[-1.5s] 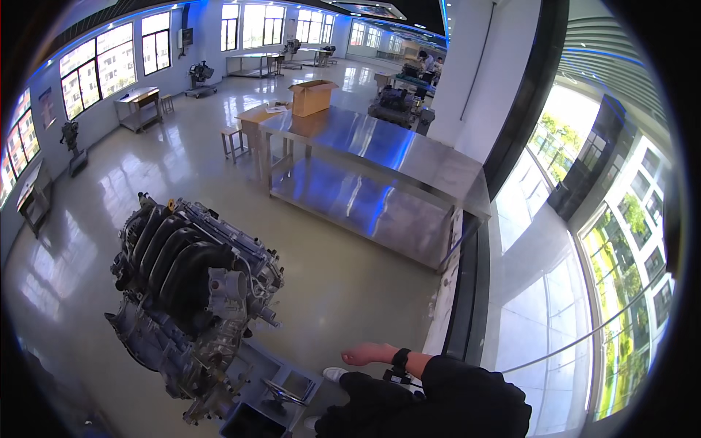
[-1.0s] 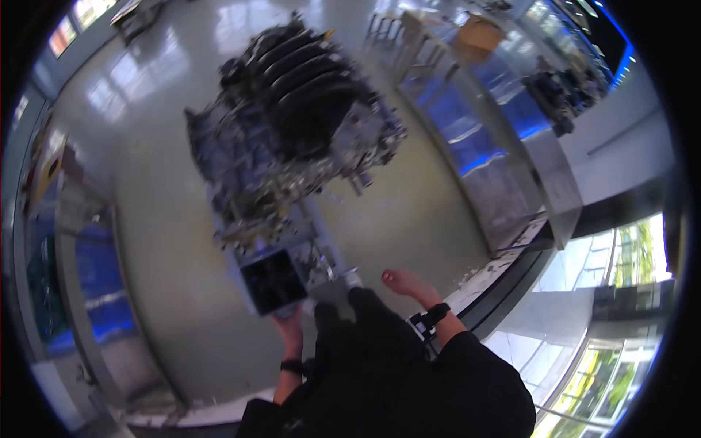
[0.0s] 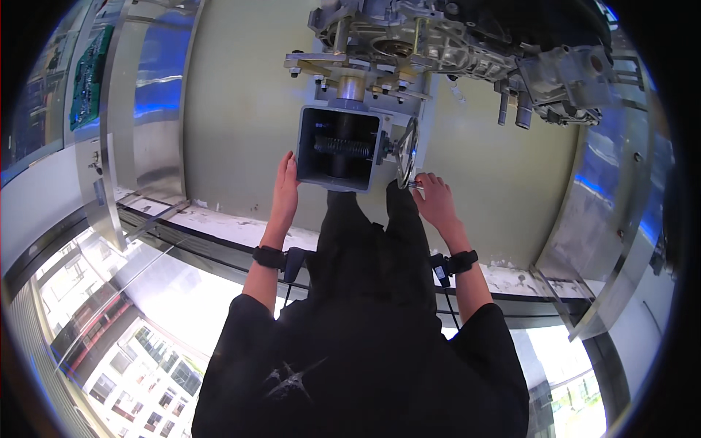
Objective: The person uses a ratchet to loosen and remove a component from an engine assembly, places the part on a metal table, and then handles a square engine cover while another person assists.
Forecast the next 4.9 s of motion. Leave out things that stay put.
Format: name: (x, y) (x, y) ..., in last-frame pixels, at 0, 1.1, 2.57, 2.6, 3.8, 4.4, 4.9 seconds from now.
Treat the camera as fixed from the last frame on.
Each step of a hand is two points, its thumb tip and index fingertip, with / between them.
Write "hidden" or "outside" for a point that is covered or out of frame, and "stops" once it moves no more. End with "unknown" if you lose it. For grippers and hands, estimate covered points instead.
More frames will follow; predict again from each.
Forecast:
left hand: (292, 162)/(292, 153) (304, 170)/(310, 155) (298, 137)/(294, 122) (297, 136)/(293, 121) (295, 134)/(299, 131) (301, 141)/(300, 145) (284, 121)/(291, 124)
right hand: (416, 192)/(419, 181) (406, 186)/(413, 194) (338, 223)/(340, 219) (338, 224)/(340, 221) (325, 196)/(334, 193) (319, 180)/(350, 177) (317, 181)/(352, 181)

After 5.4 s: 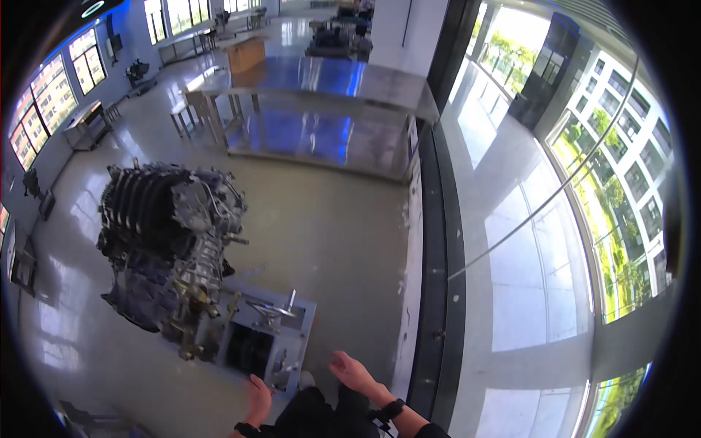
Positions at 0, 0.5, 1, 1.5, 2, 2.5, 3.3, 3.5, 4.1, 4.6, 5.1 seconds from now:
left hand: (250, 372)/(252, 377) (261, 372)/(261, 376) (247, 375)/(249, 389) (251, 364)/(254, 370) (245, 377)/(240, 373) (246, 372)/(246, 371) (224, 378)/(215, 376) (227, 386)/(219, 386) (228, 392)/(230, 389) (282, 371)/(276, 358) (305, 372)/(307, 360)
right hand: (327, 367)/(327, 354) (318, 348)/(315, 338) (331, 299)/(328, 290) (321, 284)/(322, 287) (322, 297)/(319, 294) (312, 304)/(314, 302) (297, 291)/(299, 291) (291, 292)/(291, 289) (290, 304)/(292, 296) (302, 326)/(301, 326) (347, 342)/(344, 341)

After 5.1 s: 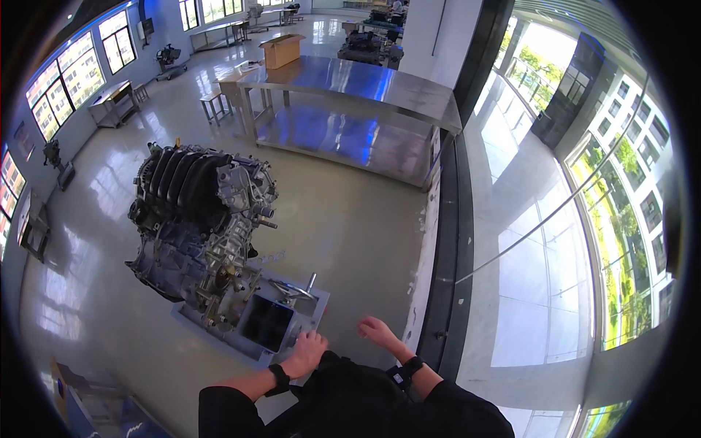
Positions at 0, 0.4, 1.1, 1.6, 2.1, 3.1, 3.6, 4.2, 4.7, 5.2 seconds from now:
left hand: (319, 349)/(323, 338) (297, 351)/(296, 343) (293, 353)/(290, 350) (295, 357)/(291, 354) (291, 367)/(291, 353) (299, 373)/(293, 350) (316, 394)/(312, 394) (287, 370)/(289, 377) (274, 358)/(284, 364) (269, 358)/(278, 362)
right hand: (362, 327)/(359, 326) (402, 369)/(398, 369) (406, 379)/(402, 379) (406, 377)/(402, 377) (394, 371)/(392, 372) (395, 333)/(393, 334) (421, 300)/(419, 298) (393, 296)/(391, 293) (384, 297)/(388, 296) (387, 281)/(391, 281)

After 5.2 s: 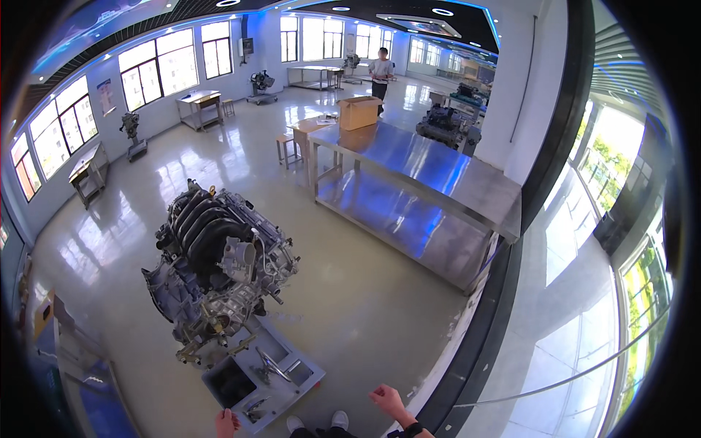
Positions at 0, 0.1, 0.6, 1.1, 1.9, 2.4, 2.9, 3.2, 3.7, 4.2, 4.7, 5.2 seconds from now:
right hand: (370, 393)/(376, 394) (370, 394)/(376, 394) (370, 392)/(372, 405) (352, 398)/(346, 399) (344, 409)/(339, 410) (357, 420)/(355, 423) (366, 417)/(361, 420) (387, 434)/(381, 437) outside outside outside outside

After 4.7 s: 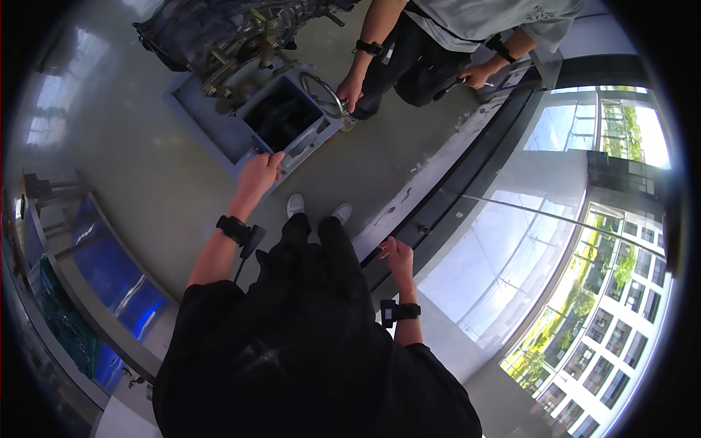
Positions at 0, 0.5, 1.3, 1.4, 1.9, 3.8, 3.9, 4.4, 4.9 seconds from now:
left hand: (281, 154)/(276, 170) (283, 153)/(279, 171) (282, 155)/(278, 172) (282, 154)/(279, 171) (282, 152)/(278, 169) (256, 160)/(256, 158) (259, 162)/(258, 158) (255, 165)/(249, 156) (266, 163)/(257, 153)
right hand: (391, 238)/(383, 246) (382, 235)/(376, 244) (383, 233)/(378, 242) (384, 232)/(378, 241) (381, 226)/(375, 237) (368, 305)/(356, 312) (363, 306)/(351, 313) (369, 305)/(358, 312) (385, 278)/(376, 286)

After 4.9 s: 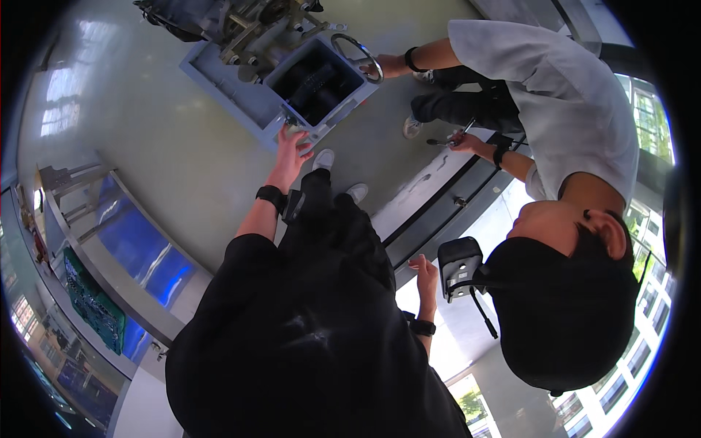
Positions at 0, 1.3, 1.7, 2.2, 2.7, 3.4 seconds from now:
left hand: (301, 133)/(291, 121) (293, 139)/(288, 129) (305, 133)/(297, 124) (312, 144)/(301, 129) (303, 195)/(284, 174) (250, 231)/(246, 216)
right hand: (423, 255)/(413, 262) (403, 234)/(397, 241) (407, 237)/(401, 243) (415, 247)/(411, 247) (386, 196)/(403, 168) (367, 241)/(369, 241)

